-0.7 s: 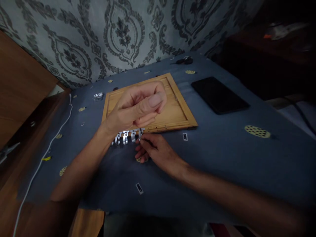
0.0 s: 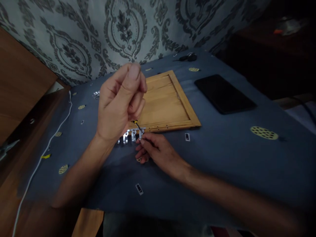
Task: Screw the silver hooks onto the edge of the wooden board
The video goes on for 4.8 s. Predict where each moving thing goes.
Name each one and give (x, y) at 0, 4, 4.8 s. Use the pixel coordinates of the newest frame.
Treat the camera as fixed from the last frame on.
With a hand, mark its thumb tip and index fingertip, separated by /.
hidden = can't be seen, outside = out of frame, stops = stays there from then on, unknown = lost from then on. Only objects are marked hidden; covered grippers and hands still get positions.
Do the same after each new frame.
right hand: (138, 140)/(136, 144) (138, 131)/(146, 141) (138, 138)/(143, 144)

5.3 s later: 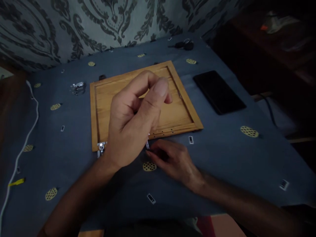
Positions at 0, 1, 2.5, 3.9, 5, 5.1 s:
yellow and black screwdriver: hidden (158, 134) hidden hidden (177, 153) (173, 151)

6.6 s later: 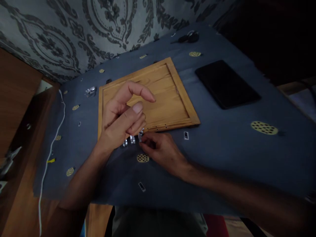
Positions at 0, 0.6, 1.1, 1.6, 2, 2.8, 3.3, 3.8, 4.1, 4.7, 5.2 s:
yellow and black screwdriver: hidden hidden (128, 136) (129, 136) (131, 135) (137, 136) (137, 136) (137, 135) (137, 135) (135, 134) (132, 133)
left hand: (145, 98)/(153, 102) (162, 116)/(168, 123) (118, 85)/(117, 95) (115, 95)/(113, 102) (117, 97)/(115, 103) (132, 96)/(128, 98) (155, 108)/(158, 109) (147, 101)/(147, 101) (133, 88)/(134, 97) (149, 95)/(144, 99) (131, 84)/(133, 93)

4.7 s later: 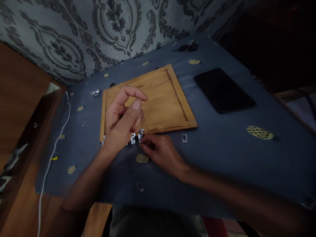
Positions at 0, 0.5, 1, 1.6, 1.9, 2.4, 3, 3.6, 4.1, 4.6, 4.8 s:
yellow and black screwdriver: (134, 131) (132, 129) (118, 133) (127, 133) (129, 133) (133, 133) (134, 134) (121, 132) (129, 137) (133, 137) (134, 137)
left hand: (147, 97)/(143, 101) (133, 87)/(134, 96) (101, 96)/(103, 103) (116, 100)/(117, 106) (121, 101)/(121, 106) (115, 100)/(129, 110) (111, 97)/(127, 106) (75, 89)/(104, 102) (106, 104)/(121, 111) (115, 105)/(128, 111) (121, 106)/(129, 110)
right hand: (143, 145)/(141, 148) (142, 144)/(141, 148) (141, 143)/(140, 147) (141, 141)/(138, 136) (141, 140)/(138, 136) (144, 140)/(138, 135) stops

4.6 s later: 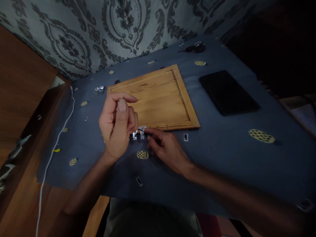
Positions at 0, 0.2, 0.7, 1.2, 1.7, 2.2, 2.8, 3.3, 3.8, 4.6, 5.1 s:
yellow and black screwdriver: (139, 130) (140, 130) (141, 129) (141, 129) (142, 129) (135, 126) (132, 120) (139, 126) (136, 125) hidden hidden
left hand: (124, 97)/(135, 105) (129, 99)/(136, 104) (131, 99)/(135, 104) (131, 99)/(137, 106) (131, 100)/(136, 105) (124, 90)/(128, 95) (139, 105)/(141, 107) (131, 130)/(124, 129) (137, 130)/(121, 130) unknown

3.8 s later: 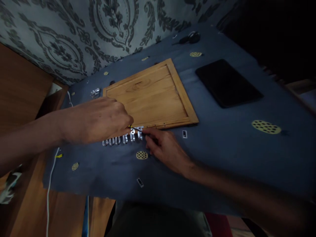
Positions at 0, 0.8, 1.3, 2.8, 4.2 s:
yellow and black screwdriver: (130, 127) hidden hidden (70, 134) (73, 132)
right hand: (147, 137)/(136, 136) (147, 137)/(137, 134) (145, 138)/(137, 133) (94, 167)/(102, 176) (98, 171)/(104, 177)

